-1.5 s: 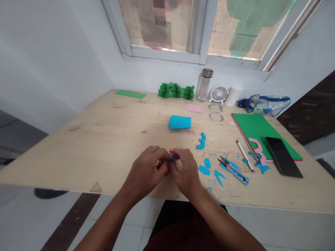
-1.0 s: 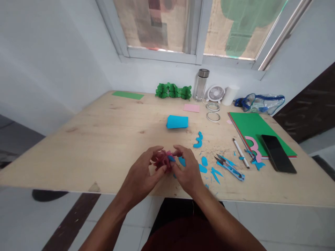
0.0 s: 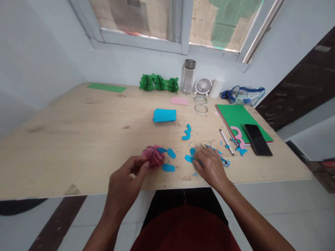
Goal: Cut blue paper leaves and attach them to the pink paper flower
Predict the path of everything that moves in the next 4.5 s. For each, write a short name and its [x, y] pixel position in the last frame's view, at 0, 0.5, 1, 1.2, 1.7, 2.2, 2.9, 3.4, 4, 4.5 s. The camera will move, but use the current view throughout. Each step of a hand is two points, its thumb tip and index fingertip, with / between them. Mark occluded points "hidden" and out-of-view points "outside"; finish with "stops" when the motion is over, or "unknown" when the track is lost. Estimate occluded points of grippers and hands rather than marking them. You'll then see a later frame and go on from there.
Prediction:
blue paper leaf: [162, 150] [162, 150] [162, 150] [162, 150] [163, 150] [164, 150] [167, 150] [170, 150] [167, 150] [167, 151]
blue paper leaf: [189, 159] [189, 159] [189, 160] [186, 162] [164, 146] [145, 148] [149, 151] [152, 152] stops
left hand: [149, 163]/[148, 161] [148, 169]/[149, 167] [146, 163]/[148, 161] [145, 161]/[148, 160] [146, 161]/[146, 149] [146, 158]/[147, 153] [146, 155]/[148, 153] [149, 157]/[150, 156] [146, 158]/[148, 159] [145, 158]/[149, 157]
right hand: [195, 160]/[195, 160] [193, 158]/[192, 158] [191, 163]/[189, 163] [187, 164]/[186, 167] [163, 148]/[163, 145] [148, 147]/[145, 150] [154, 151]/[149, 154] [167, 158]/[163, 143] [161, 156]/[152, 148] [157, 157]/[147, 153]

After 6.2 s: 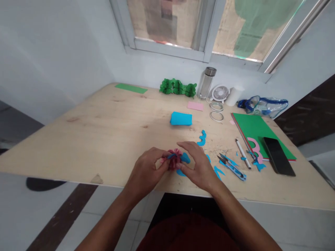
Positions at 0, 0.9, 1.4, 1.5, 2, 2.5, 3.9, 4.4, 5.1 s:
blue paper leaf: [184, 155] [183, 157] [182, 155] [182, 155] [182, 154] [177, 155] [179, 156] [180, 153] [178, 152]
blue paper leaf: [171, 156] [170, 157] [168, 153] [168, 153] [168, 153] [163, 155] [169, 158] [167, 156] [166, 154]
left hand: [167, 160]/[172, 159] [168, 159]/[175, 157] [168, 157]/[172, 159] [168, 157]/[172, 159] [167, 157]/[171, 154] [165, 157]/[168, 156] [157, 165]/[158, 158] [161, 166]/[162, 162] [162, 166]/[164, 164]
right hand: [178, 164]/[175, 149] [181, 160]/[176, 155] [180, 159]/[175, 155] [179, 158]/[175, 155] [177, 156]/[174, 155] [172, 158]/[170, 157] [177, 159]/[176, 153] [175, 168]/[178, 166] [176, 160]/[175, 162]

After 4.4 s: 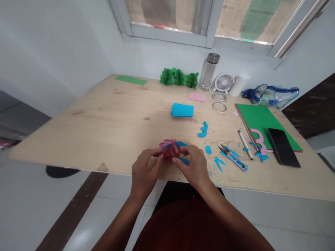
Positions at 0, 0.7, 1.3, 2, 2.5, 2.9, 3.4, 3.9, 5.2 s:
blue paper leaf: [180, 144] [177, 142] [174, 143] stops
left hand: [161, 156]/[162, 152] [162, 156]/[164, 154] [164, 148]/[166, 136] [164, 147]/[170, 146] [164, 146]/[170, 145] [165, 146]/[170, 144] [164, 146]/[168, 144] stops
right hand: [174, 158]/[178, 155] [176, 151]/[175, 152] [175, 150]/[171, 150] [175, 150]/[171, 146] [175, 150]/[172, 146] [174, 149]/[170, 145] [172, 148]/[169, 150] [172, 148]/[168, 150] [176, 150]/[170, 150]

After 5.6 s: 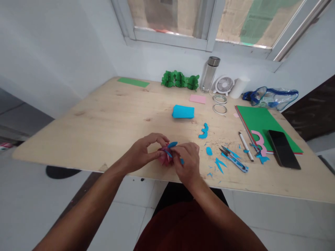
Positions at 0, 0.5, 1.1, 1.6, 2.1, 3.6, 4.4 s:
left hand: [165, 152]/[166, 149] [164, 153]/[165, 151] [164, 153]/[165, 152] [163, 153]/[166, 144] [165, 154]/[167, 151] [166, 153]/[169, 148] [168, 163]/[161, 146]

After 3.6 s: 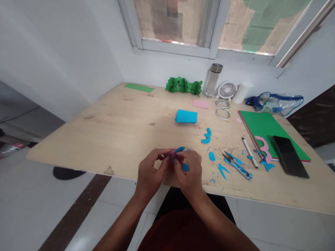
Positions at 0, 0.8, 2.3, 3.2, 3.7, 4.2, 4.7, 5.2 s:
blue paper leaf: [172, 158] [174, 156] [167, 148] [174, 159] [175, 158] [171, 157] stops
left hand: [169, 157]/[172, 152] [171, 168]/[165, 151] [166, 158]/[167, 147] [167, 168]/[164, 150] [174, 169]/[168, 152] [171, 168]/[166, 153] stops
right hand: [177, 159]/[175, 158] [180, 161]/[178, 158] [180, 154]/[178, 152] [201, 162]/[203, 151] [189, 172]/[184, 163] [178, 175]/[173, 164] [180, 163]/[178, 156] [181, 158]/[176, 158]

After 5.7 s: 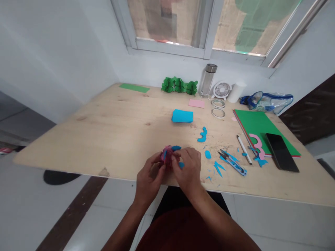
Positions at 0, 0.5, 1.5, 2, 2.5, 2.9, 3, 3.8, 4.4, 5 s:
blue paper leaf: [165, 154] [168, 158] [163, 162] [164, 162] [165, 162] [165, 163] [166, 162] [167, 161] [168, 160] hidden
left hand: [164, 166]/[162, 153] [161, 157]/[162, 152] [162, 159]/[166, 151] [163, 158]/[167, 151] [163, 158]/[168, 152] [164, 159]/[168, 153] [165, 159]/[169, 153] [166, 159]/[170, 154] [165, 159]/[170, 153] [165, 161]/[170, 156]

